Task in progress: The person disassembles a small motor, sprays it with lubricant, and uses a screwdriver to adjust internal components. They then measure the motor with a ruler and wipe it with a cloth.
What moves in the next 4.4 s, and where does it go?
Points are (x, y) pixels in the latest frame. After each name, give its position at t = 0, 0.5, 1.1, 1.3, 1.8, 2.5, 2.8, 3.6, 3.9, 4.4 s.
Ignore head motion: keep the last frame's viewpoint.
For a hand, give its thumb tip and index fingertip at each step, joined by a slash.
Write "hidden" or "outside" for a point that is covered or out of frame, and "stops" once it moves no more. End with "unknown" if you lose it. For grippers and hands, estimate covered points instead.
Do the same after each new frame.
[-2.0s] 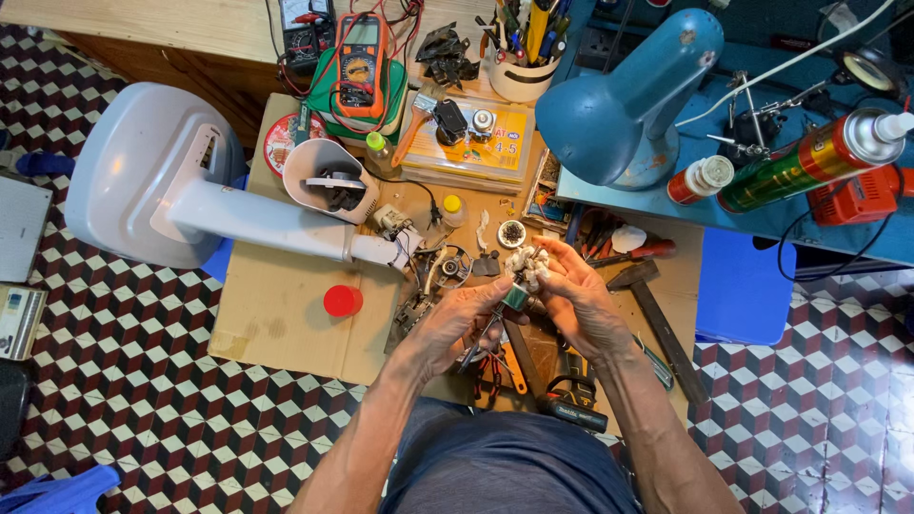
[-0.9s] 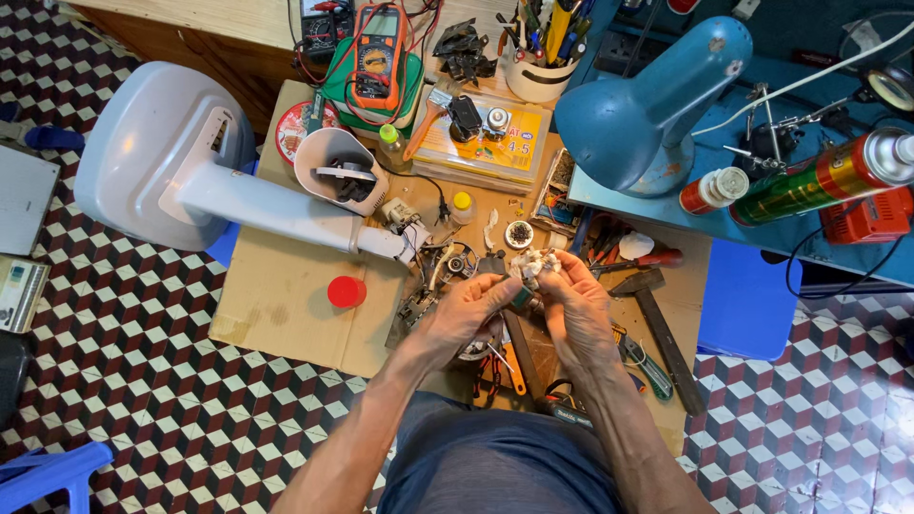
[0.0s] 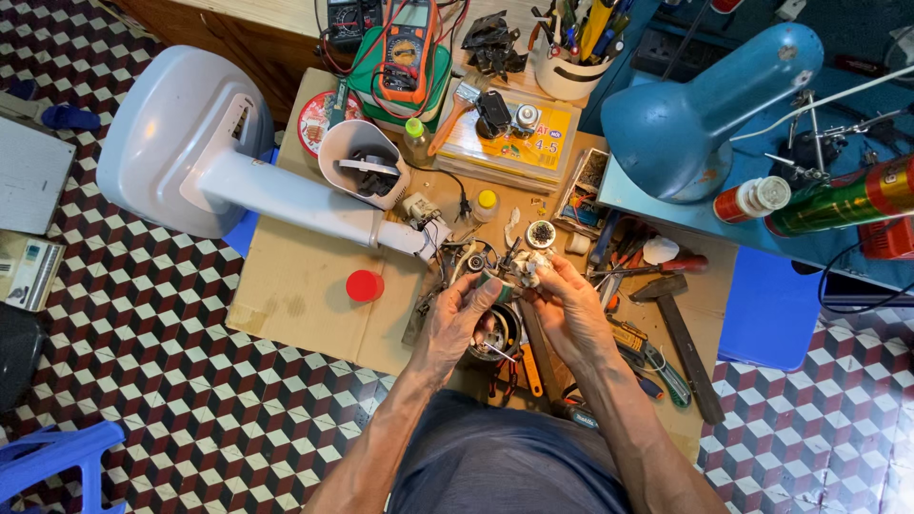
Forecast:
green motor rotor with steel shaft: (498, 288) (504, 290) (519, 299) (522, 301) (525, 302) (558, 303) (561, 302) (558, 285) (559, 280) (552, 290)
crumpled stained white wiping cloth: (533, 267) (561, 272) (549, 287) (550, 284) (592, 259) (575, 280) (570, 276) (585, 278) (581, 273) (569, 275)
left hand: (496, 285)/(502, 285) (520, 299)/(506, 289) (534, 323)/(520, 281) (534, 325)/(522, 283) (540, 324)/(526, 283) (552, 292)/(554, 298) (552, 286)/(557, 299) (574, 302)/(561, 277) (574, 299)/(558, 267) (559, 285)/(553, 290)
right hand: (542, 272)/(540, 255) (570, 270)/(571, 257) (551, 298)/(543, 279) (552, 294)/(543, 289) (594, 258)/(585, 251) (588, 279)/(568, 271) (591, 279)/(570, 267) (593, 280)/(588, 282) (589, 275)/(584, 274) (582, 272)/(570, 271)

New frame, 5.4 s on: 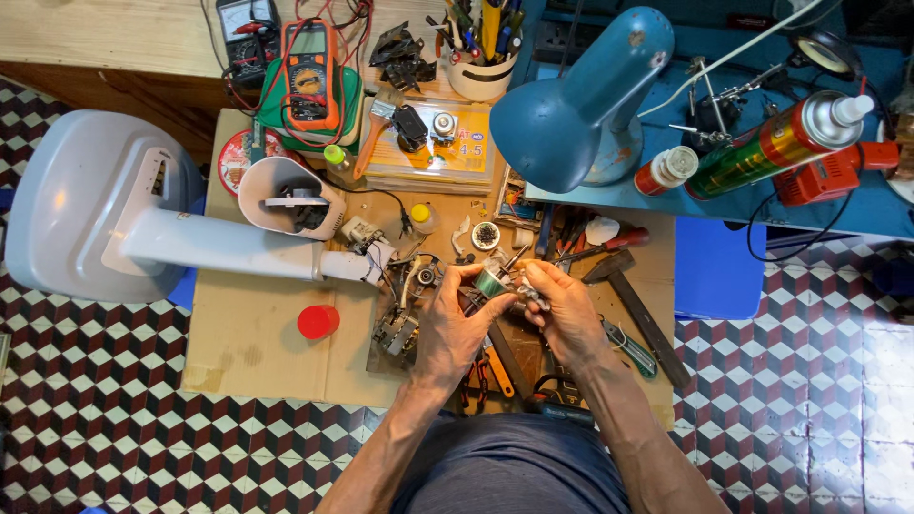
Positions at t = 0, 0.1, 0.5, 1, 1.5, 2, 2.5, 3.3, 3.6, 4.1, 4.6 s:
green motor rotor with steel shaft: (488, 283) (492, 282) (498, 269) (494, 261) (489, 264) (484, 275) (486, 289) (487, 294) (478, 286) (430, 266) (424, 268)
crumpled stained white wiping cloth: (530, 293) (533, 291) (556, 268) (557, 263) (555, 265) (564, 275) (528, 291) (531, 292) (517, 277) (545, 295) (527, 312)
left hand: (510, 299)/(483, 272) (512, 296)/(483, 267) (507, 289)/(494, 252) (500, 278)/(491, 240) (495, 283)/(487, 242) (504, 293)/(480, 258) (505, 307)/(485, 271) (503, 315)/(487, 275) (489, 301)/(479, 267) (420, 271)/(429, 266) (414, 274)/(425, 266)
right hand: (532, 267)/(519, 267) (538, 262)/(516, 269) (533, 256)/(534, 249) (528, 257)/(540, 247) (533, 256)/(537, 246) (575, 248)/(549, 254) (516, 279)/(509, 280) (517, 291)/(505, 287) (520, 278)/(508, 274) (546, 286)/(540, 275) (528, 291)/(512, 293)

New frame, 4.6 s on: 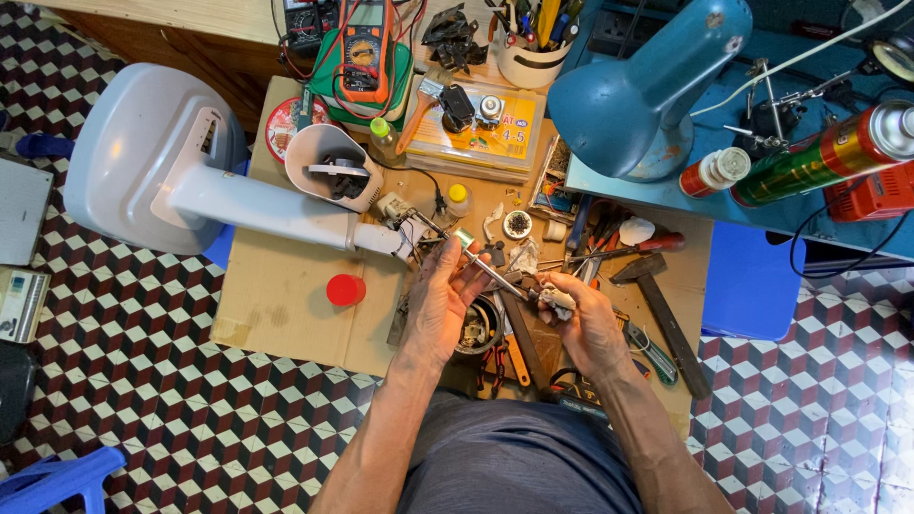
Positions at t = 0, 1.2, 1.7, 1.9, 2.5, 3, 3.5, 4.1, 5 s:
green motor rotor with steel shaft: (460, 241) (461, 253) (459, 254) (459, 255) (465, 258) (448, 276) (364, 286) (338, 264) (439, 260)
crumpled stained white wiping cloth: (556, 298) (548, 302) (545, 297) (548, 294) (527, 300) (569, 273) (496, 246) (490, 266) (532, 318)
left hand: (450, 244)/(461, 240) (447, 248)/(457, 254) (455, 252)/(458, 251) (457, 256)/(461, 253) (463, 262)/(470, 261) (453, 275)/(458, 272) (365, 290)/(366, 284) (342, 266)/(347, 264) (451, 278)/(443, 245)
right hand: (559, 277)/(542, 278) (557, 276)/(533, 279) (553, 288)/(541, 272) (553, 266)/(532, 270) (519, 271)/(517, 283) (569, 244)/(565, 254) (497, 235)/(501, 243) (518, 248)/(515, 251) (547, 314)/(549, 299)

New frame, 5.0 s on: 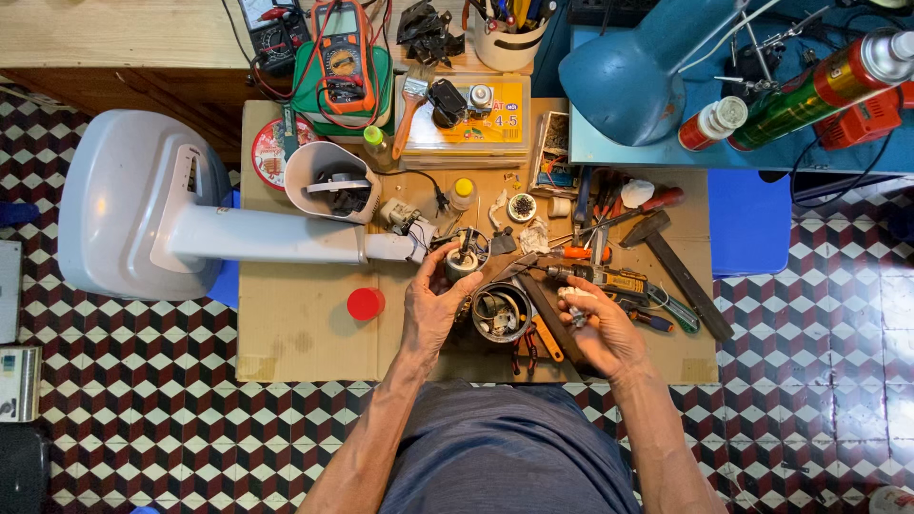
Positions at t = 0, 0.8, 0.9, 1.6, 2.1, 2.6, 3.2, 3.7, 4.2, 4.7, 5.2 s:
green motor rotor with steel shaft: (461, 263) (442, 255) (440, 257) (414, 275) (424, 268) (435, 267) (469, 260) (469, 255) (515, 266) stops
crumpled stained white wiping cloth: (574, 304) (571, 282) (568, 277) (561, 234) (569, 230) (552, 234) stops
left hand: (478, 278)/(461, 246) (461, 265)/(442, 238) (457, 265)/(438, 240) (431, 283)/(410, 260) (438, 276)/(417, 254) (451, 276)/(431, 251) (487, 273)/(459, 241) (482, 257)/(464, 240) (498, 269)/(499, 252) (483, 266)/(493, 255) (483, 264)/(491, 255)
right hand: (573, 294)/(569, 279) (590, 270)/(569, 265) (588, 262)/(569, 256) (567, 226)/(567, 220) (562, 226)/(565, 220) (563, 232)/(571, 217) (490, 275)/(487, 252) (482, 289)/(490, 238) (503, 287)/(521, 243) (498, 294)/(504, 258) (507, 290)/(506, 258)

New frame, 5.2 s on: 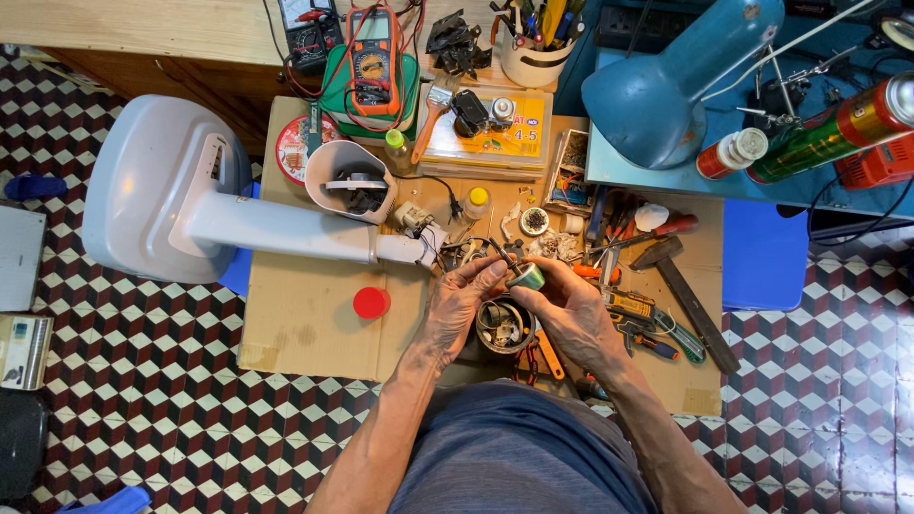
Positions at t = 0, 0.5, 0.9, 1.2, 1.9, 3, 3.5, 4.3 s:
green motor rotor with steel shaft: (527, 277) (541, 268) (565, 232) (556, 208) (583, 196) (584, 196) (585, 201) (576, 199)
left hand: (497, 270)/(506, 261) (507, 255)/(515, 253) (535, 213)/(542, 221) (529, 190)/(532, 201) (533, 164)/(547, 177) (535, 165)/(547, 186) (534, 172)/(545, 186) (544, 187)/(550, 193)
right hand: (519, 297)/(521, 266) (525, 284)/(549, 242) (551, 248)/(573, 205) (605, 252)/(610, 240) (642, 229)/(635, 217) (648, 224)/(632, 218) (653, 227)/(632, 228) (645, 222)/(620, 228)

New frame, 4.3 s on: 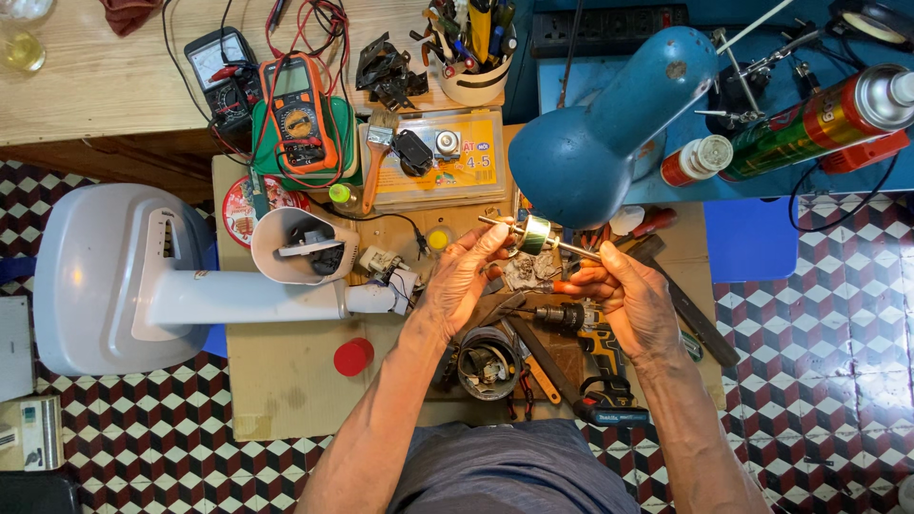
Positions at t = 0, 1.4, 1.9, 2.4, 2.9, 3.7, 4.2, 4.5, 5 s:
green motor rotor with steel shaft: (534, 236) (515, 240) (522, 242) (499, 243) (492, 240) (486, 244) (484, 255) (479, 260) (478, 260)
left hand: (496, 232)/(507, 232) (481, 222)/(499, 229) (486, 232)/(510, 229) (485, 243)/(493, 231) (475, 244)/(483, 229) (468, 247)/(483, 229) (471, 264)/(479, 238) (468, 273)/(475, 241) (467, 279)/(474, 237)
right hand: (612, 250)/(586, 258) (569, 282)/(561, 278) (570, 285)/(562, 279) (579, 276)/(561, 268) (595, 269)/(570, 265) (574, 276)/(561, 269) (588, 271)/(565, 265) stops

